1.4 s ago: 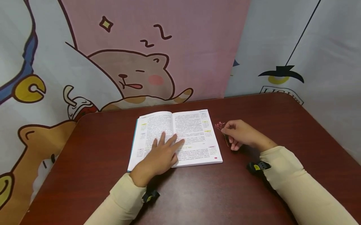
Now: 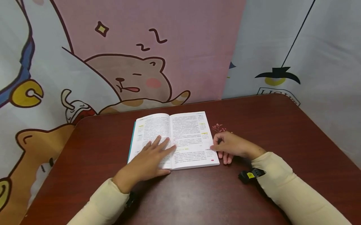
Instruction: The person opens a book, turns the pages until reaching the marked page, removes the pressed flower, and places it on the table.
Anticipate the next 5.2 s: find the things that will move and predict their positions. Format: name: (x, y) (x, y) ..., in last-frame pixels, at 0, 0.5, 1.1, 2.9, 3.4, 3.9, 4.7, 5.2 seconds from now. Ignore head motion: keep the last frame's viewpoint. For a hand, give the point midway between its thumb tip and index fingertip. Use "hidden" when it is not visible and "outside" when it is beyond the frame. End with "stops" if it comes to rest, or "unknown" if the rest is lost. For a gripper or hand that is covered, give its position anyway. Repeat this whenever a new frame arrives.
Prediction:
paperback book: (171, 141) (171, 141) (171, 141) (171, 140) (171, 140) (178, 139) (189, 137) (190, 135)
left hand: (177, 160) (168, 160) (155, 161) (136, 149) (145, 142) (161, 138) (187, 135) (209, 145)
right hand: (217, 150) (217, 150) (217, 150) (217, 150) (218, 150) (221, 152) (226, 153) (227, 151)

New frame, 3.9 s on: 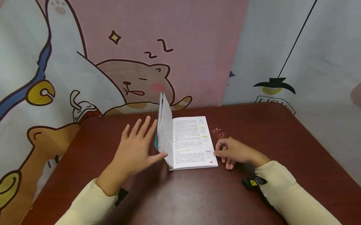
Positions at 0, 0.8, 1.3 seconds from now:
paperback book: (180, 139) (190, 138) (192, 137)
left hand: (165, 138) (189, 137) (209, 146)

